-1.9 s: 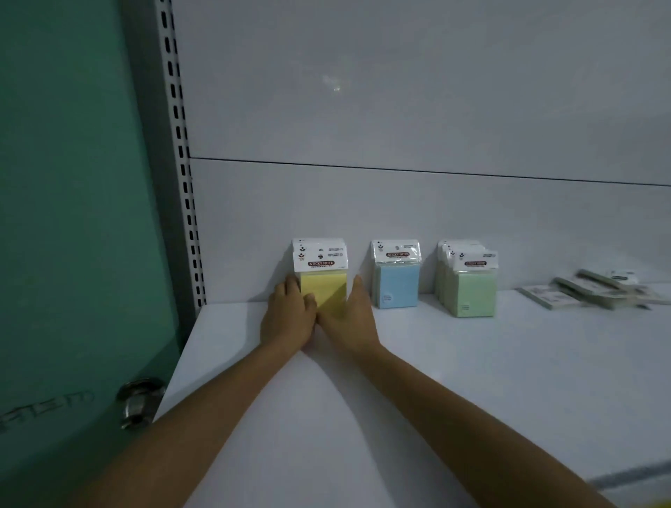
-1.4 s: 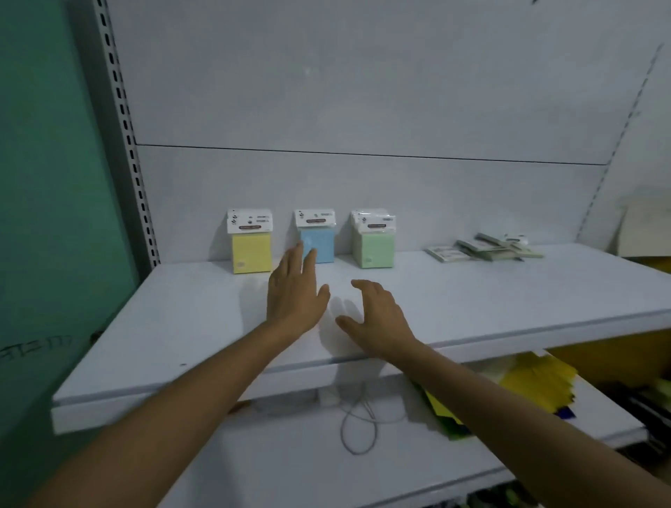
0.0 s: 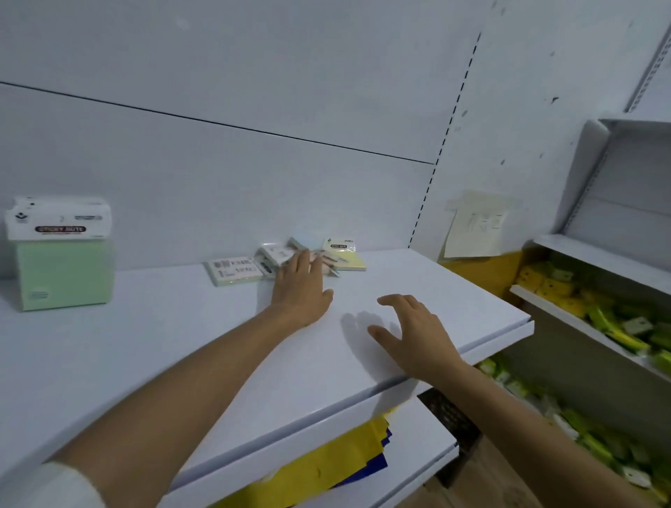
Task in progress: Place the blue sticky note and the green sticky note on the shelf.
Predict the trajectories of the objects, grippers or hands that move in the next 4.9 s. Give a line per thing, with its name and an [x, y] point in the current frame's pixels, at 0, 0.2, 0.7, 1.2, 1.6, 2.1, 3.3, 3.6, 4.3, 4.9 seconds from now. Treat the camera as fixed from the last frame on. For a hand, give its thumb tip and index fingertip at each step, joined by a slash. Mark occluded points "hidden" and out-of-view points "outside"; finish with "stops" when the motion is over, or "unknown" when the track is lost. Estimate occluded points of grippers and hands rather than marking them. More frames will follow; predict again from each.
blue sticky note pack: [307, 250] [307, 250] [312, 251] [314, 253] [317, 253] [313, 251] [334, 268] [332, 270] [348, 262] [135, 403]
green sticky note pack: [279, 255] [279, 255] [279, 255] [288, 258] [294, 262] [280, 246] [313, 264] [326, 266] [348, 266] [250, 376]
left hand: [331, 286]/[318, 254] [330, 286]/[318, 256] [321, 279]/[315, 256] [300, 276]/[279, 268] [300, 275]/[287, 269] [288, 243]/[265, 248] [319, 257]/[305, 252] [336, 257]/[319, 241] [356, 261]/[332, 251] [161, 400]/[137, 375]
right hand: [368, 321]/[376, 295] [364, 287]/[374, 270] [322, 273]/[315, 258] [324, 274]/[320, 253] [327, 281]/[319, 252] [328, 261]/[321, 253] [331, 258]/[336, 249] [331, 258]/[331, 252] [351, 235]/[350, 235] [224, 321]/[202, 335]

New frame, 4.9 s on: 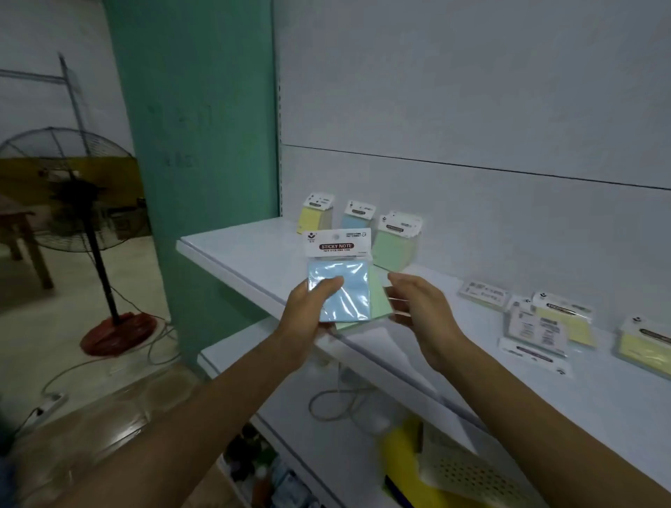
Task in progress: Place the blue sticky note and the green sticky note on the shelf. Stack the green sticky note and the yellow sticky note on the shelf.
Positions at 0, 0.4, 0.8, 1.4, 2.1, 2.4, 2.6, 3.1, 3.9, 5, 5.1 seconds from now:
blue sticky note pack: [339, 279] [223, 275] [233, 266] [318, 235] [349, 226] [354, 226] stops
green sticky note pack: [375, 299] [269, 284] [307, 269] [383, 252] [398, 250] [389, 243] stops
left hand: [341, 278]/[346, 270] [222, 276]/[228, 269] [233, 266]/[239, 262] [316, 237]/[317, 231] [344, 224]/[350, 222] [347, 225]/[345, 224] [346, 228]/[341, 215] [347, 230]/[351, 223] [347, 234]/[353, 220] [358, 253]/[368, 236] [372, 262]/[385, 246]
right hand: [392, 275]/[382, 278] [248, 286]/[251, 278] [301, 268]/[303, 265] [382, 259]/[384, 250] [392, 254]/[412, 250] [358, 232]/[362, 223] [344, 238]/[365, 229] [344, 241]/[358, 225] [347, 218]/[362, 200] [398, 260]/[414, 259] [415, 264]/[417, 258]

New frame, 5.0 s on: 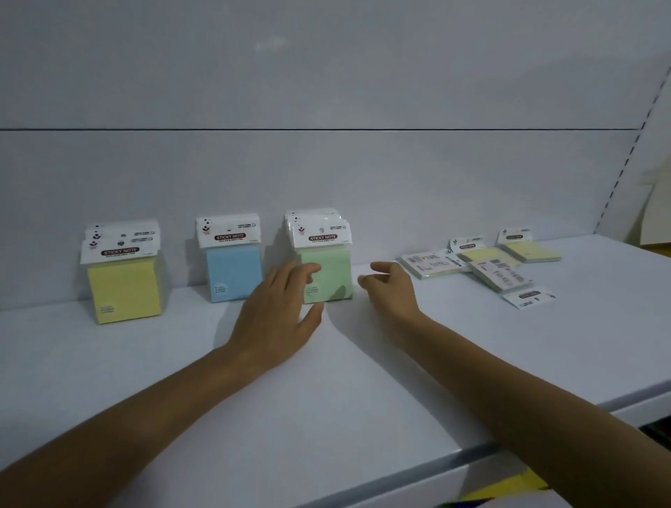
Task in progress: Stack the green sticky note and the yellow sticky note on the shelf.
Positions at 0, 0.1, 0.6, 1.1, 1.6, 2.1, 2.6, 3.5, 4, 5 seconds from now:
green sticky note pack: [505, 280] [505, 280] [505, 280] [512, 295] [539, 254] [507, 240] [499, 233] [394, 275] [318, 268] [323, 272]
yellow sticky note pack: [526, 247] [526, 247] [526, 247] [526, 243] [541, 231] [525, 238] [533, 226] [409, 248] [352, 245] [284, 231]
left hand: [323, 299]/[317, 266] [375, 301]/[377, 269] [537, 277]/[504, 250] [524, 279]/[504, 254] [552, 263]/[554, 267] [539, 256]/[541, 257] [497, 240]/[503, 244] [381, 267]/[378, 264] [302, 267]/[297, 264] [228, 241]/[245, 247]
right hand: [363, 277]/[370, 265] [396, 271]/[388, 262] [573, 245]/[562, 240] [525, 251]/[539, 252] [542, 233]/[537, 237] [534, 238]/[513, 243] [539, 230]/[521, 224] [421, 251]/[415, 242] [358, 251]/[356, 247] [297, 239]/[293, 236]

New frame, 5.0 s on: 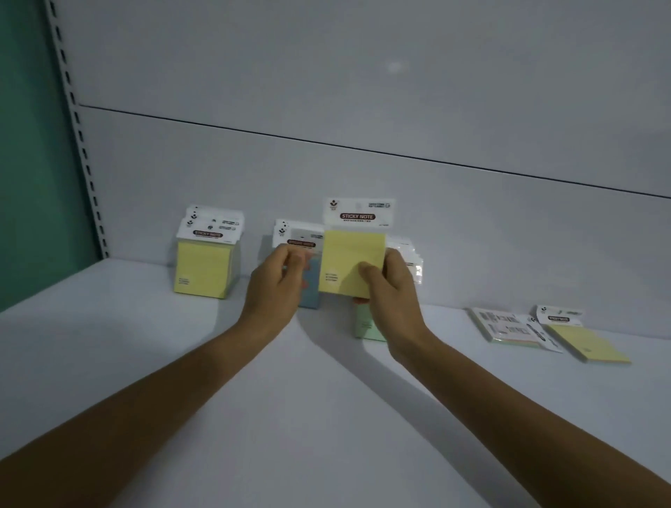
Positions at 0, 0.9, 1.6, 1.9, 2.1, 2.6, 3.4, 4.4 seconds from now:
yellow sticky note pack: [353, 251] [198, 265] [205, 261] stops
green sticky note pack: [508, 328] [508, 328] [508, 328] [508, 328] [508, 328] [508, 328] [508, 328] [527, 336]
left hand: [299, 248]/[312, 258] [180, 268]/[175, 264] [190, 275]/[191, 250] [188, 276]/[190, 248] [188, 279]/[180, 241] [223, 292]/[229, 246] [582, 403]/[579, 351] [543, 355]/[505, 319]
right hand: [364, 264]/[361, 259] [208, 274]/[226, 261] [200, 288]/[231, 257] [207, 286]/[238, 263] [203, 288]/[237, 265] [253, 304]/[280, 266] [630, 402]/[629, 369] [579, 341]/[580, 325]

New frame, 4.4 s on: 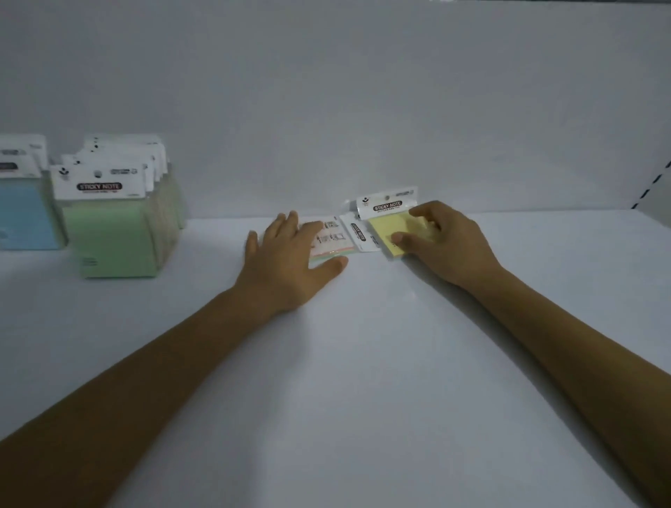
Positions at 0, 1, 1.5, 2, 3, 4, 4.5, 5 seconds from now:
green sticky note pack: [330, 238] [316, 202] [311, 213] [128, 244] [70, 237] stops
yellow sticky note pack: [396, 223] [407, 211] [390, 216] [230, 151] [132, 245] outside outside outside
left hand: [344, 257]/[320, 220] [318, 217]/[322, 202] [308, 236]/[308, 221] [121, 273]/[118, 256] [31, 222]/[55, 230] outside outside outside
right hand: [393, 233]/[409, 213] [402, 212]/[422, 200] [395, 220]/[411, 204] [220, 163]/[244, 150] [127, 255]/[130, 233] outside outside outside

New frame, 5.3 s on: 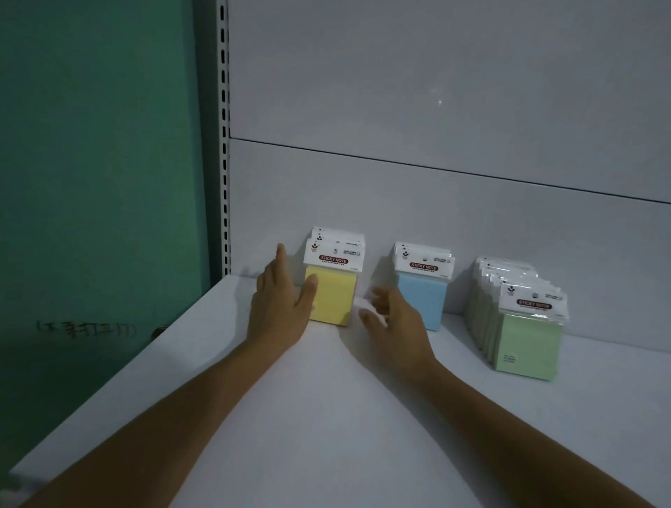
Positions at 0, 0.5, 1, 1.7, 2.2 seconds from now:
left hand: [312, 274]/[277, 241] [427, 314]/[409, 269] [427, 322]/[401, 284] [486, 332]/[458, 279] [535, 347]/[505, 298]
right hand: [362, 309]/[371, 289] [420, 318]/[438, 293] [420, 327]/[431, 290] [528, 249]/[532, 225] [539, 331]/[540, 297]

